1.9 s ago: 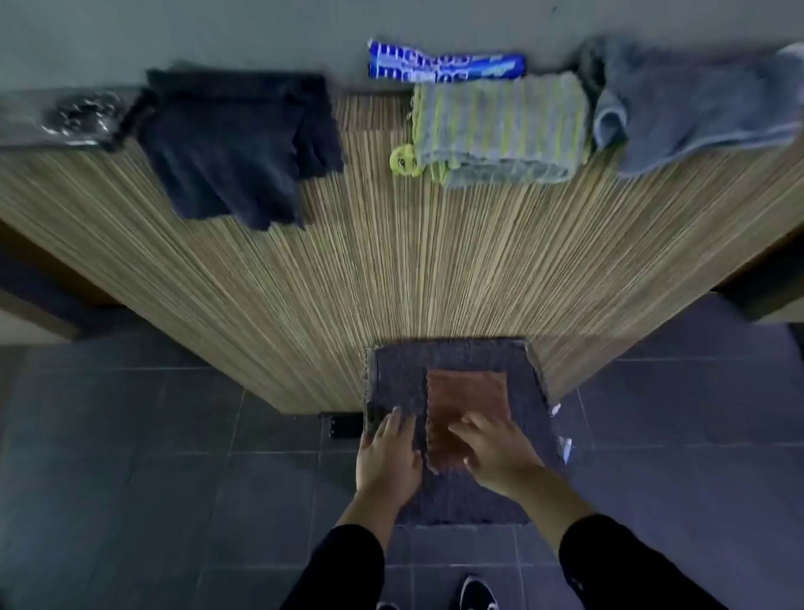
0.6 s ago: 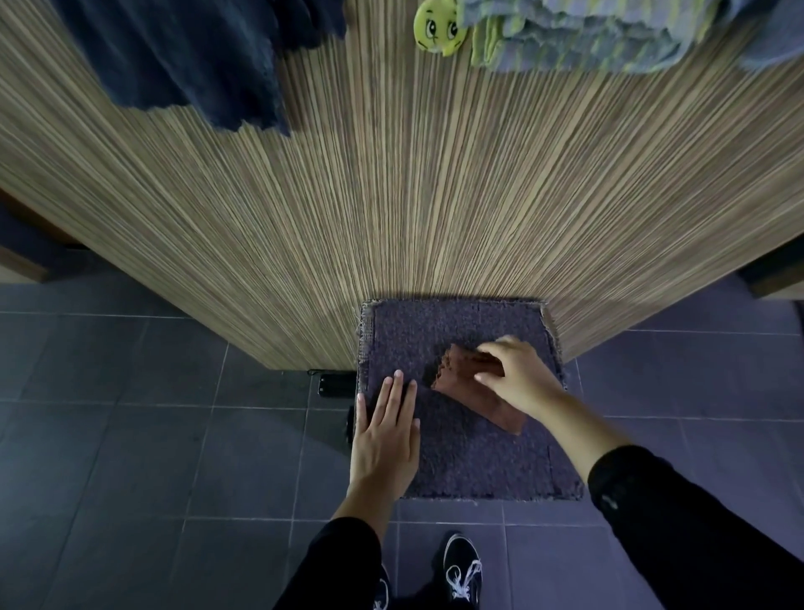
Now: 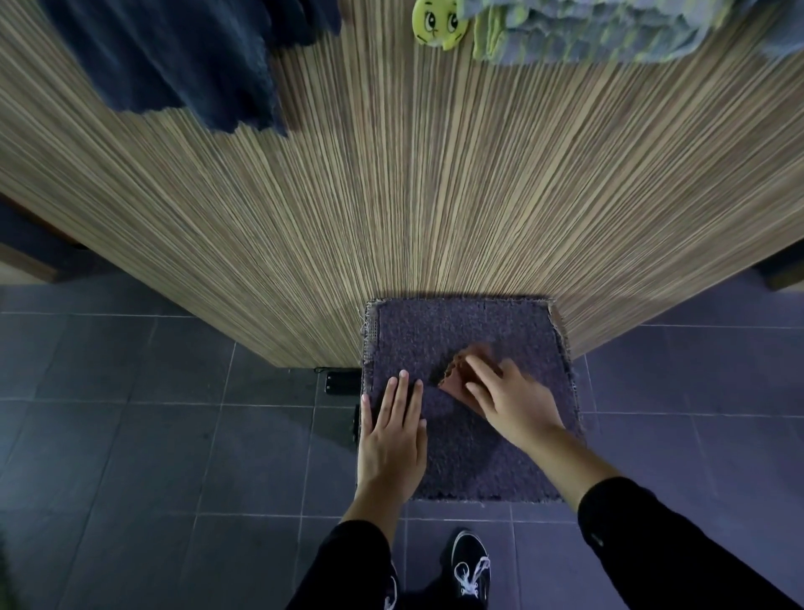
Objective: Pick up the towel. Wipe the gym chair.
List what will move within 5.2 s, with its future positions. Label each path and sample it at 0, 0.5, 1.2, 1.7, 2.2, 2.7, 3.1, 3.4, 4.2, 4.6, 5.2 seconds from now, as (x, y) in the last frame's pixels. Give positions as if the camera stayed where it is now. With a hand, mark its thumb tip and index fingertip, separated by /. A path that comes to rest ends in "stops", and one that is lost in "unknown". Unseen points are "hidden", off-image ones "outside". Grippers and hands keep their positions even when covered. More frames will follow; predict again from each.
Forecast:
small brown towel: (475, 384) (477, 395) (489, 454) (646, 577) outside outside hidden hidden hidden hidden hidden
left hand: (419, 420)/(412, 385) (425, 421)/(413, 386) (447, 425)/(433, 389) (576, 485)/(568, 437) outside outside outside unknown
right hand: (469, 383)/(471, 357) (451, 404)/(458, 377) (492, 416)/(495, 396) (650, 509)/(644, 485) outside outside unknown

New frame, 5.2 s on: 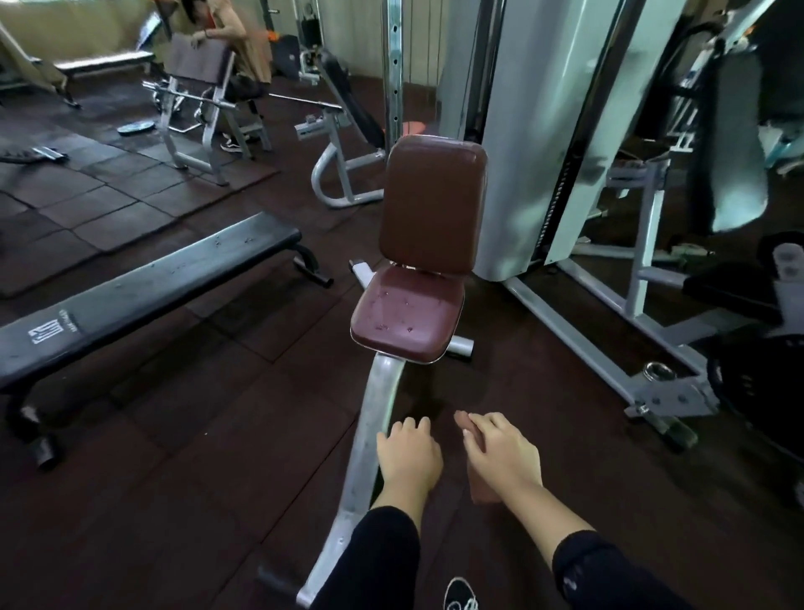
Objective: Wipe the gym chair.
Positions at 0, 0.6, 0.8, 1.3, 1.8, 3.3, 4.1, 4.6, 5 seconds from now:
small brown towel: (477, 458) (462, 332) (448, 308) (429, 290) (425, 295) (429, 295) (409, 286) (389, 281) (381, 271)
left hand: (432, 433)/(428, 425) (425, 321)/(421, 315) (416, 299)/(412, 292) (411, 295)/(407, 286) (410, 307)/(405, 298) (408, 308)/(403, 298) (394, 299)/(386, 293) (378, 297)/(366, 293) (378, 298)/(366, 293)
right hand: (467, 431)/(467, 414) (453, 317)/(452, 310) (441, 297)/(441, 293) (426, 287)/(426, 287) (423, 303)/(416, 292) (428, 301)/(421, 292) (408, 291)/(401, 285) (391, 289)/(379, 282) (382, 273)/(374, 267)

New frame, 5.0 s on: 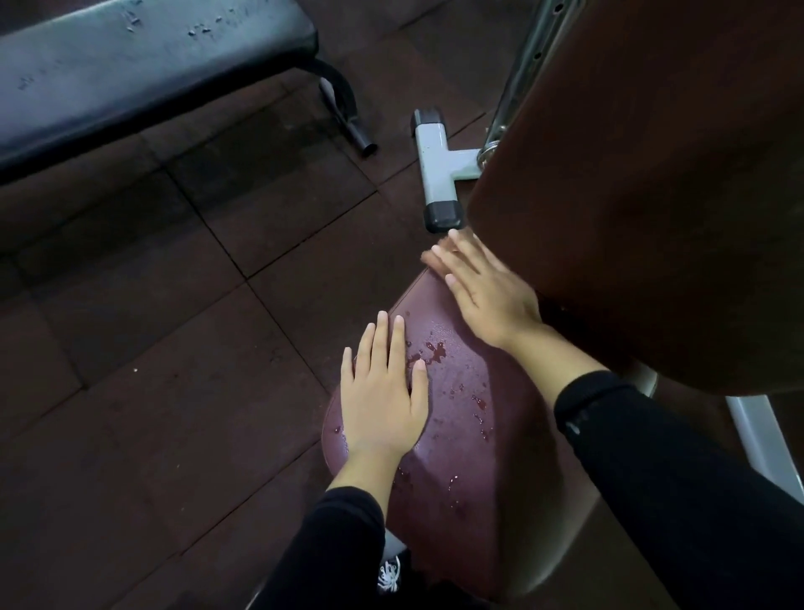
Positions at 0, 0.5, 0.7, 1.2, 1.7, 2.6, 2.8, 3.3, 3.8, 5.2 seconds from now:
small brown towel: (452, 264) (428, 280) (451, 257) (420, 270) (540, 370) (499, 472) (543, 472) (533, 475) (516, 477) (441, 318)
left hand: (415, 362)/(393, 321) (414, 361)/(394, 322) (414, 362)/(394, 321) (414, 361)/(394, 323) (415, 362)/(393, 321) (437, 419)/(437, 373) (437, 419)/(436, 373) (434, 419)/(436, 372) (435, 419)/(430, 372) (356, 399)/(352, 362)
right hand: (451, 274)/(437, 244) (424, 300)/(409, 269) (447, 266)/(437, 237) (416, 281)/(404, 253) (528, 393)/(521, 348) (498, 506)/(475, 462) (543, 496)/(521, 454) (535, 504)/(513, 459) (521, 510)/(493, 468) (435, 338)/(424, 299)

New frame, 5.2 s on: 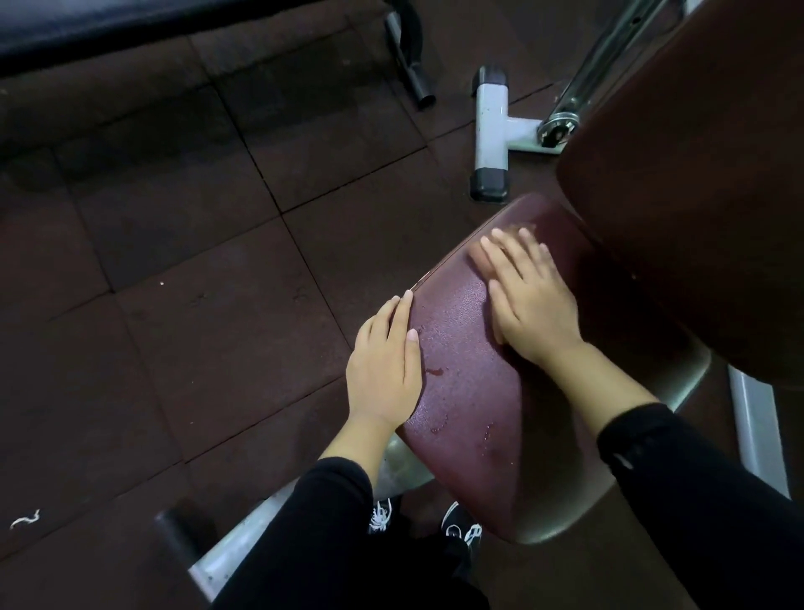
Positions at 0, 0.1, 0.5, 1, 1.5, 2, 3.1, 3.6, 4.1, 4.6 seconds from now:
small brown towel: (505, 264) (473, 260) (515, 280) (520, 381) (529, 422) (528, 459) (431, 380) (430, 342) (432, 400) (385, 380)
left hand: (410, 328)/(406, 294) (411, 328)/(406, 295) (410, 329)/(406, 292) (418, 334)/(411, 295) (430, 366)/(438, 327) (430, 366)/(439, 328) (445, 368)/(419, 319) (454, 352)/(453, 306) (461, 412)/(462, 359) (387, 371)/(363, 331)
right hand: (497, 283)/(489, 244) (465, 273)/(460, 237) (511, 300)/(500, 257) (521, 403)/(510, 355) (506, 443)/(504, 394) (524, 479)/(507, 433) (493, 371)/(486, 327) (498, 376)/(497, 338) stops

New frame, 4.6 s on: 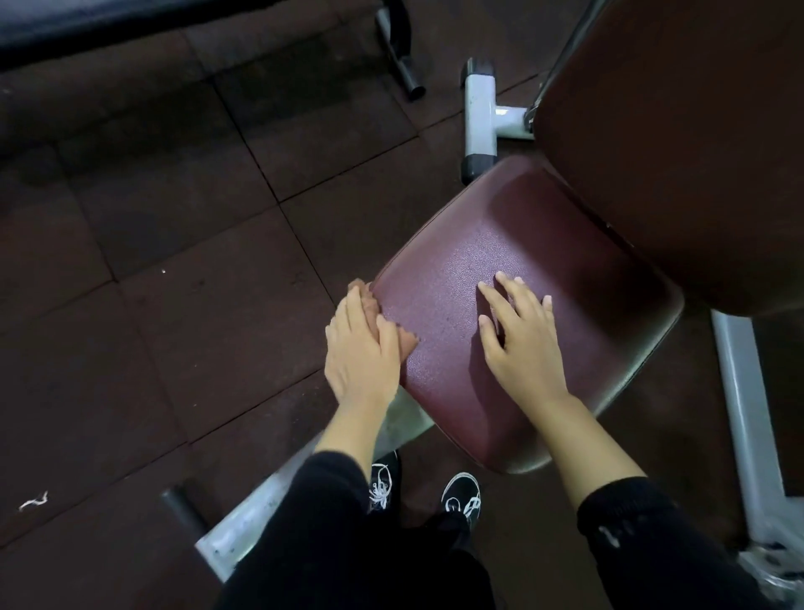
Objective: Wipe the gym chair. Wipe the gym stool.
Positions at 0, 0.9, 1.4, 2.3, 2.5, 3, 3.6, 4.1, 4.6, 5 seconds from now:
small brown towel: (379, 327) (445, 293) (467, 290) (451, 423) (386, 533) outside hidden hidden hidden outside
left hand: (380, 317)/(358, 284) (398, 310)/(383, 277) (402, 312)/(386, 278) (396, 451)/(369, 398) (332, 600)/(290, 513) outside unknown
right hand: (485, 318)/(483, 285) (436, 306)/(431, 270) (442, 300)/(454, 262) (468, 425)/(424, 369) (422, 549)/(360, 472) outside unknown

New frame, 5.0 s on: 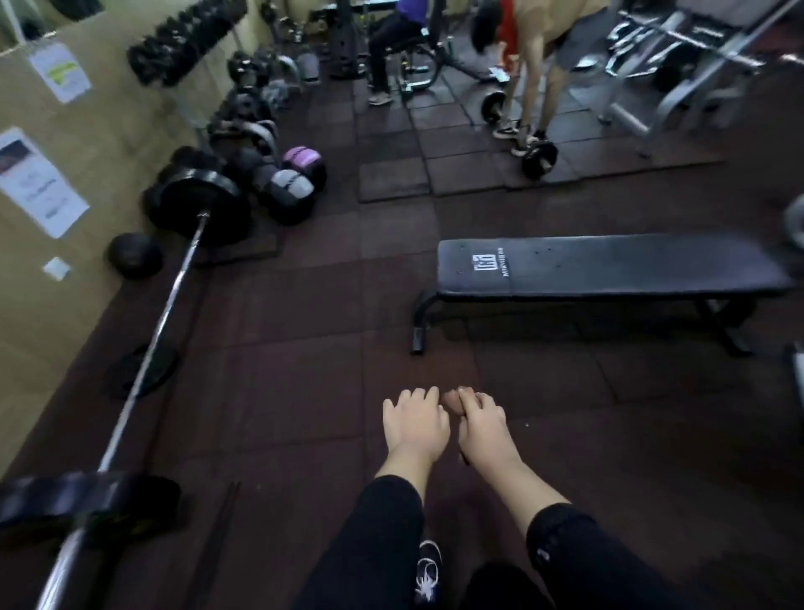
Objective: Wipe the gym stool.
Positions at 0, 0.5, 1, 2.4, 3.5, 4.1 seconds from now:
small brown towel: (457, 407) (585, 335) (704, 279) (733, 234) (720, 254) (721, 248)
left hand: (438, 402)/(434, 389) (574, 318)/(572, 314) (692, 263)/(688, 260) (699, 229)/(684, 224) (697, 255)/(692, 244) (706, 244)/(702, 234)
right hand: (469, 423)/(462, 389) (590, 350)/(598, 323) (707, 290)/(719, 271) (741, 237)/(728, 226) (722, 253)/(721, 242) (717, 245)/(712, 235)

